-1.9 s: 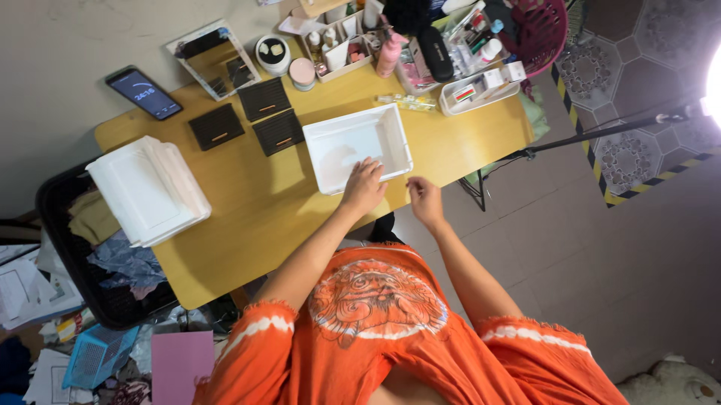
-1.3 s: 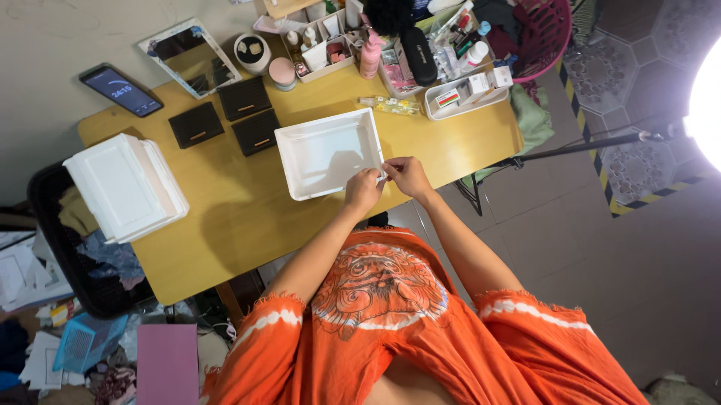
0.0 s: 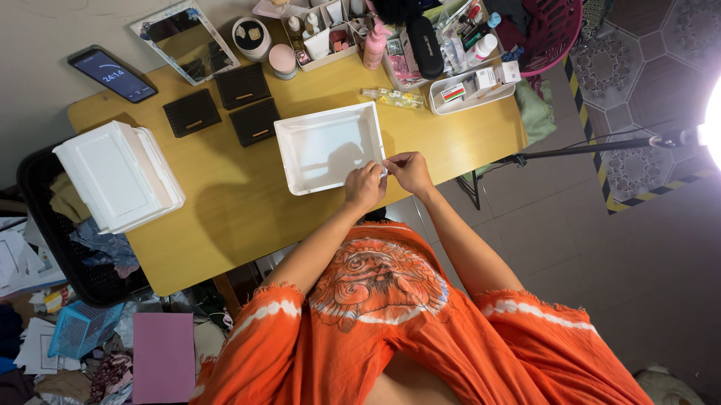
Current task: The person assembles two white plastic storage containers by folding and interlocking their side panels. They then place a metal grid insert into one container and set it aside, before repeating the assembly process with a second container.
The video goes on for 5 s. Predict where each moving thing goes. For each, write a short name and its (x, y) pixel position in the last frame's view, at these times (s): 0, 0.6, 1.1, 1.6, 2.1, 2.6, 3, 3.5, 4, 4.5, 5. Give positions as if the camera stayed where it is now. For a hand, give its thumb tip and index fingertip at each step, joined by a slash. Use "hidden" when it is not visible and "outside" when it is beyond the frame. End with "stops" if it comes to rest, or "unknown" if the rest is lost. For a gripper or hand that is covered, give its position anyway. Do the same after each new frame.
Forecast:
white plastic storage container: (330, 147) (330, 149) (329, 148) (321, 149) (319, 149) (325, 146) (328, 147) (322, 146) (339, 151) (340, 164) (339, 173)
left hand: (384, 177)/(380, 175) (384, 188)/(383, 178) (378, 193)/(368, 176) (372, 173)/(369, 171) (368, 172)/(367, 171) (358, 203)/(357, 194) (330, 189)/(324, 188) (322, 169)/(316, 171) (303, 161)/(313, 167) (305, 174)/(315, 178) (294, 186)/(292, 182)
right hand: (386, 162)/(387, 164) (387, 163)/(387, 164) (385, 162)/(386, 164) (377, 160)/(378, 162) (374, 161)/(376, 162) (377, 161)/(380, 163) (388, 160)/(385, 163) (387, 168)/(387, 167) (359, 177)/(367, 164) (358, 181)/(368, 172) (350, 178)/(366, 139)

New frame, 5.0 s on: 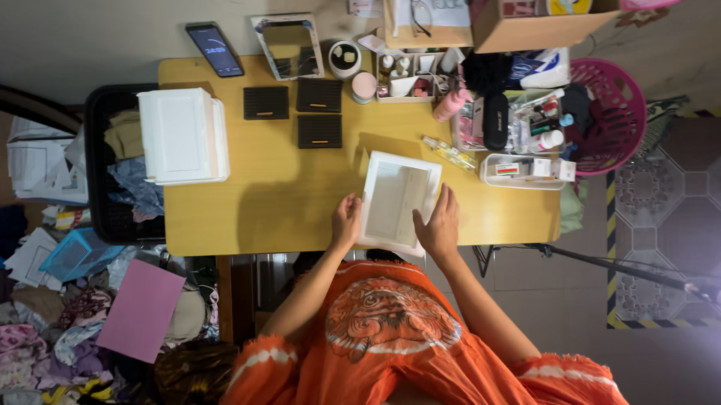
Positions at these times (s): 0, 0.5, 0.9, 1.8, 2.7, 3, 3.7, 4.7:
white plastic storage container: (399, 202) (418, 194) (418, 194) (418, 194) (418, 194) (418, 194) (427, 200) (422, 203)
dark ribbed translucent door panel: (320, 130) (320, 130) (328, 127) (329, 143) (436, 201) (440, 203) (430, 189) (431, 178)
left hand: (357, 200)/(355, 195) (322, 171)/(319, 167) (320, 139)/(307, 134) (300, 157)/(304, 150) (406, 218)/(409, 210) (409, 221)/(413, 215) (394, 169)/(399, 170) (396, 163)/(402, 164)
right hand: (416, 213)/(446, 185) (332, 175)/(351, 157) (335, 141)/(353, 128) (329, 170)/(350, 154) (445, 218)/(441, 218) (452, 216)/(445, 219) (446, 200)/(438, 201) (446, 188)/(437, 189)

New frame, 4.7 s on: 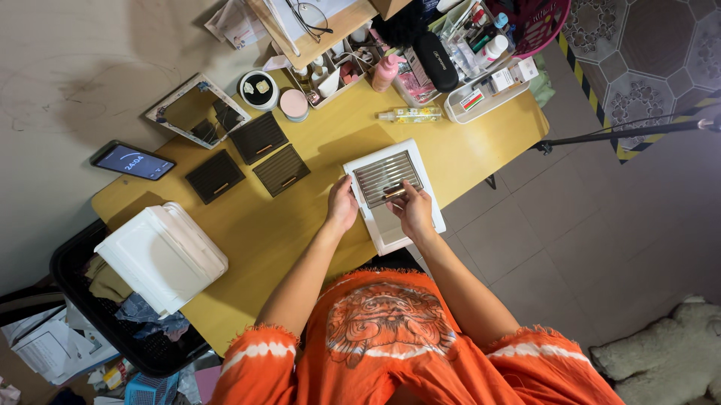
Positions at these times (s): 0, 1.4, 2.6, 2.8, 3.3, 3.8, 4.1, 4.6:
dark ribbed translucent door panel: (388, 178) (387, 178) (387, 178) (384, 177) (384, 173) (381, 173) (380, 177) (371, 185)
left hand: (348, 177)/(355, 175) (356, 178)/(361, 181) (355, 178)/(363, 183) (352, 178)/(360, 183) (366, 192)/(367, 192) (368, 198)/(367, 194) (366, 201)/(366, 198) (357, 215)/(344, 209)
right hand: (406, 182)/(398, 187) (391, 180)/(394, 181) (390, 179)/(392, 180) (387, 177)/(386, 183) (392, 188)/(386, 196) (407, 198)/(408, 179) (404, 209)/(409, 182) (399, 221)/(400, 186)

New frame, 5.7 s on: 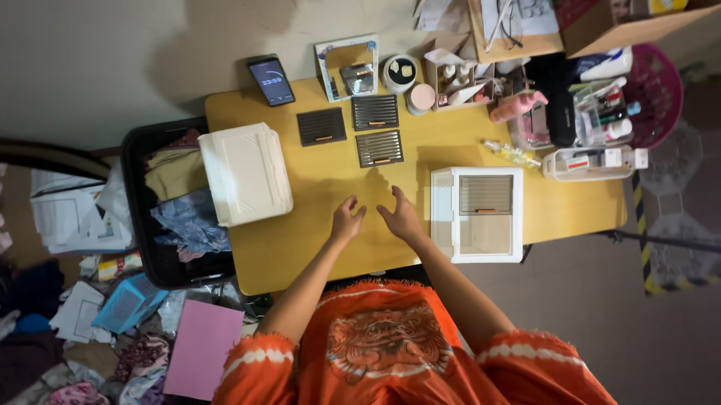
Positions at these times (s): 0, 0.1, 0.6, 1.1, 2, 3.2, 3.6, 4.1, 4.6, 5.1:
white plastic storage container: (478, 215) (478, 215) (478, 215) (478, 215) (478, 215) (478, 215) (478, 215) (490, 215) (497, 219) (508, 223)
dark ribbed translucent door panel: (380, 147) (380, 147) (375, 154) (369, 161) (454, 189) (495, 236) (485, 229) stops
left hand: (365, 208)/(355, 198) (365, 202)/(352, 190) (363, 172)/(349, 160) (354, 171)/(347, 163) (436, 175)/(441, 166) (507, 236)/(496, 210) (490, 239)/(490, 236) stops
right hand: (379, 207)/(396, 187) (379, 203)/(395, 184) (382, 168)/(400, 152) (376, 172)/(394, 157) (473, 225)/(502, 204) (533, 243)/(530, 239) (545, 249)/(545, 240) (526, 263)/(527, 252) (528, 264)/(528, 254) (529, 265)/(559, 243)

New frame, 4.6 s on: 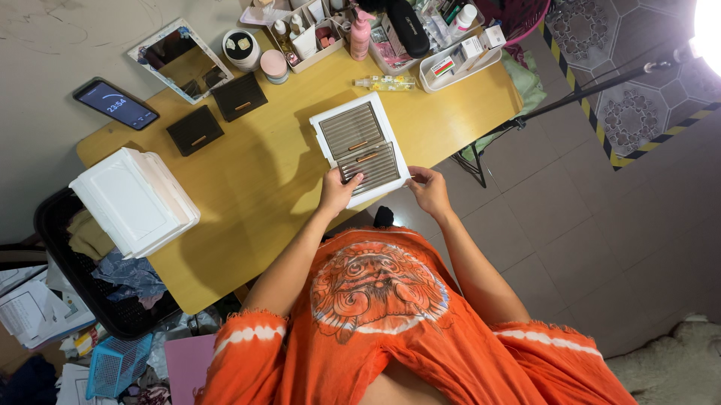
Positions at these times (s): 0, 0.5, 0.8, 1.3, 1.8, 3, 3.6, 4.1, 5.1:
dark ribbed translucent door panel: (368, 168) (368, 168) (361, 172) (360, 173) (359, 177) stops
left hand: (361, 175)/(362, 172) (361, 176)/(359, 171) (360, 178)/(354, 171) (341, 187)/(343, 178) (341, 193)/(346, 181) stops
right hand: (407, 180)/(405, 171) (401, 181)/(418, 148) (364, 185)/(357, 143) (362, 179)/(361, 163) (364, 177)/(359, 165) (360, 185)/(354, 169) (361, 186)/(352, 168) (362, 185)/(352, 167) (359, 194)/(339, 163)

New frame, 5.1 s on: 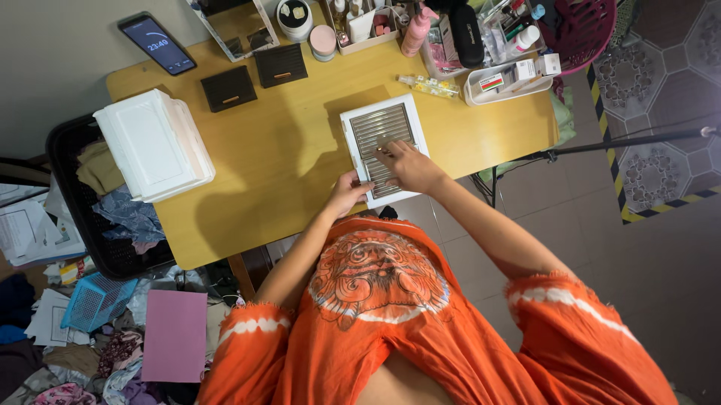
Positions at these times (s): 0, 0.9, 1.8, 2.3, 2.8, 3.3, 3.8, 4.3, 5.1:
white plastic storage container: (386, 151) (385, 150) (374, 141) (406, 136) (407, 140) (410, 141) (447, 141) (499, 123) (500, 122)
dark ribbed translucent door panel: (381, 128) (381, 128) (419, 128) hidden hidden hidden hidden hidden hidden
left hand: (371, 186)/(372, 176) (364, 163)/(364, 168) (399, 146)/(393, 145) (418, 175)/(420, 170) (415, 179)/(420, 176) (380, 164)/(354, 144) (408, 166)/(406, 148) (463, 149)/(460, 127) (438, 146)/(421, 133)
right hand: (388, 187)/(375, 153) (379, 187)/(394, 146) (413, 158)/(432, 132) (439, 157)/(427, 164) (432, 165)/(425, 169) (425, 169)/(422, 170) (460, 173)/(456, 173) (509, 153)/(502, 153) (531, 160)/(512, 168)

